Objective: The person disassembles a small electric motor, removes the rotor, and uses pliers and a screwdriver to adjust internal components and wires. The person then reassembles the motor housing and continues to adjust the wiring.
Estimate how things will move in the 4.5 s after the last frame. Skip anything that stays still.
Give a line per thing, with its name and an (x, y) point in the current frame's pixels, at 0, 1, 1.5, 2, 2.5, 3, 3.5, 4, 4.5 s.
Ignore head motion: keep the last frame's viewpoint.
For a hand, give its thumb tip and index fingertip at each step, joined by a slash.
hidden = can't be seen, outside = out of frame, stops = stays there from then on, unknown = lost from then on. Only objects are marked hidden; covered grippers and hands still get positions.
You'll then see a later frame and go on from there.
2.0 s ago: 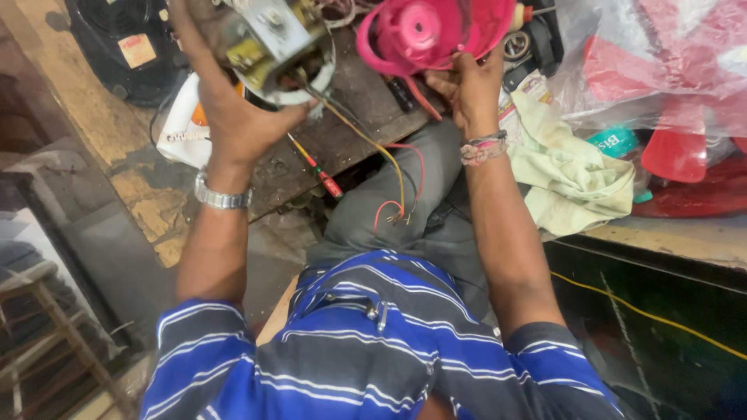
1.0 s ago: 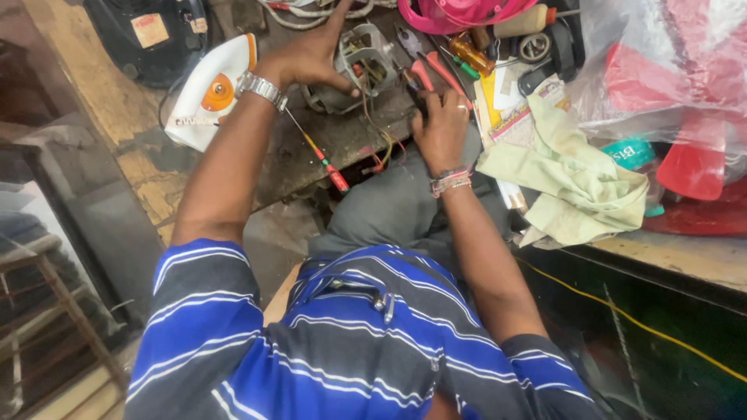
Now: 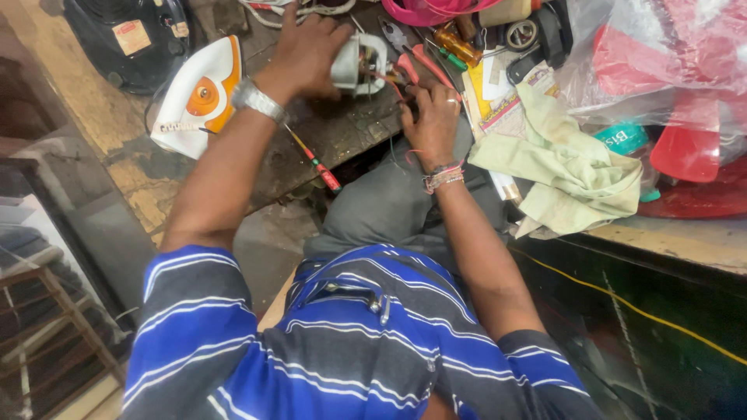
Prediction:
red and green handled screwdriver: (317, 166) (317, 166) (317, 166) (334, 163) (495, 169) (474, 96) (446, 69) (441, 55) (444, 55)
left hand: (334, 98)/(348, 32) (329, 91)/(359, 43) (325, 110)/(319, 62) (316, 166)/(336, 155) (458, 162)/(496, 159) (369, 69)/(376, 18) (379, 81)/(389, 40) (379, 83)/(386, 41) (377, 81)/(382, 41)
right hand: (403, 108)/(411, 88) (385, 106)/(396, 46) (381, 139)/(375, 114) (363, 181)/(362, 153) (486, 187)/(521, 173) (473, 107)/(506, 94) (450, 82)/(460, 68) (447, 67)/(459, 50) (446, 63)/(467, 44)

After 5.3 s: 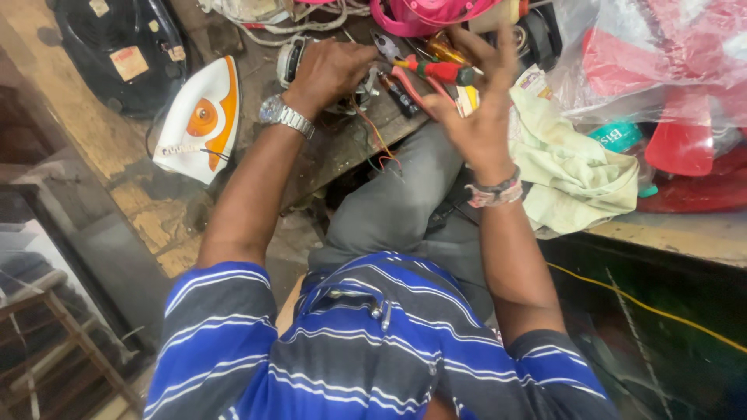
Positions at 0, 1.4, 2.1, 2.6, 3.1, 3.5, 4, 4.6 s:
red and green handled screwdriver: (425, 69) (417, 55) (411, 47) (414, 26) (342, 0) (350, 5) (366, 8) (395, 17)
red-handled pliers: (406, 76) (409, 73) (505, 104) (530, 91) (585, 126) (556, 124) (543, 122) (528, 105)
left hand: (369, 61)/(370, 55) (363, 60)/(362, 57) (363, 60)/(358, 56) (360, 60)/(357, 59) (356, 35)/(346, 41) (357, 40)/(351, 41) (360, 46)/(352, 44) (360, 53)/(361, 47)
right hand: (435, 97)/(494, 48) (425, 99)/(430, 77) (498, 129)/(533, 89) (506, 128)/(544, 82) (512, 140)/(579, 104) (497, 144)/(550, 104) (490, 144)/(539, 104) (496, 137)/(543, 98)

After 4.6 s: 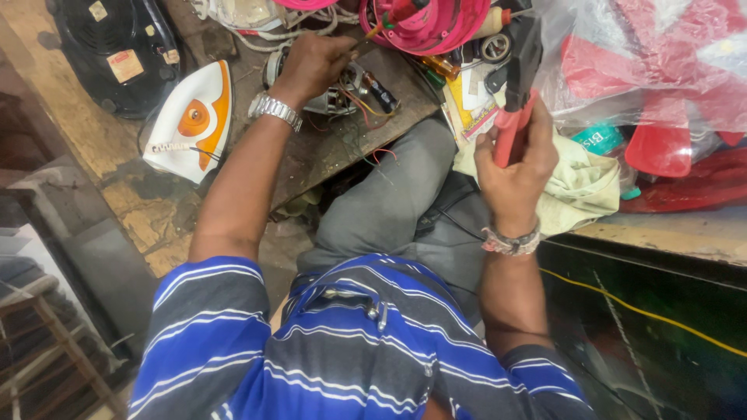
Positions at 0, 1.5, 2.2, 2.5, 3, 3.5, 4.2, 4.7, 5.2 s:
red and green handled screwdriver: (389, 21) (334, 13) (333, 21) (340, 23) (366, 36) (378, 51) (310, 25) (371, 52) (385, 99)
red-handled pliers: (516, 103) (495, 94) (426, 112) (431, 110) (442, 108) (658, 234) (425, 110) (410, 91) (414, 90)
left hand: (354, 56)/(355, 49) (344, 39)/(342, 29) (343, 51)/(341, 47) (343, 55)/(340, 48) (341, 64)/(347, 50) (341, 71)/(347, 56) (332, 38)/(326, 32) (348, 53)/(357, 39) (242, 34)/(238, 33)
right hand: (486, 137)/(530, 99) (477, 127)/(508, 80) (426, 145)/(440, 107) (428, 143)/(446, 106) (437, 140)/(456, 101) (482, 150)/(515, 128) (430, 145)/(441, 104) (404, 101)/(443, 50) (440, 100)/(448, 91)

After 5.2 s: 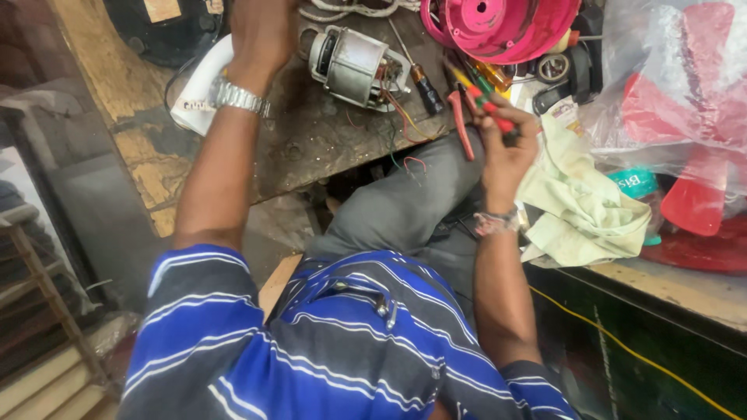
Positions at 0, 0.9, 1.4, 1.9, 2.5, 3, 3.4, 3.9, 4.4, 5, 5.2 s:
small metal electric motor with wires: (355, 69) (355, 69) (355, 69) (355, 69) (360, 81) stops
red and green handled screwdriver: (484, 105) (499, 67) stops
black-handled screwdriver: (420, 79) (420, 79) (420, 79) (420, 79) (417, 75) (435, 139) (430, 146) (433, 143) (433, 143) (438, 134) (438, 130)
right hand: (488, 115)/(498, 108) (449, 119)/(450, 102) (446, 121)/(452, 101) (452, 107)/(453, 90) (423, 104)/(426, 77) (436, 151)/(435, 142) (437, 146)/(427, 149) (440, 140)/(430, 150) (441, 140)/(430, 147) (440, 134)/(431, 132) (436, 134)/(434, 126)

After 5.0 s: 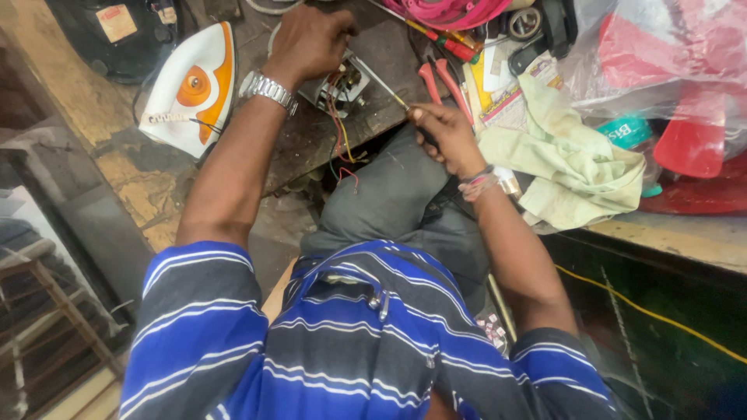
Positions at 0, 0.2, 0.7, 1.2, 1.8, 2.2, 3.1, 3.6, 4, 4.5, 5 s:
left hand: (346, 38)/(351, 31) (345, 41)/(352, 35) (347, 37)/(347, 29) (346, 37)/(345, 32) (353, 41)/(344, 39) (347, 56)/(352, 50) (349, 57)/(350, 54) (349, 57)/(351, 56) stops

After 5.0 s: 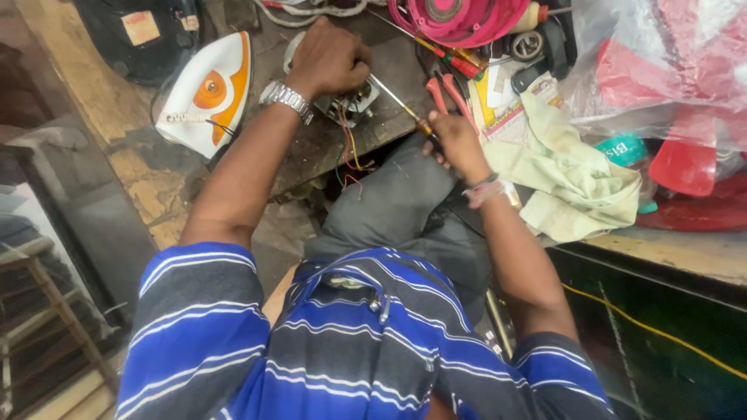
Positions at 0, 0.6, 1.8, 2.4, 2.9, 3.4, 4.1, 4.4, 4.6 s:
black-handled screwdriver: (424, 126) (417, 116) (395, 104) (410, 127) stops
right hand: (432, 115)/(428, 121) (413, 126)/(429, 106) (390, 107)/(407, 108) (399, 122)/(413, 129) stops

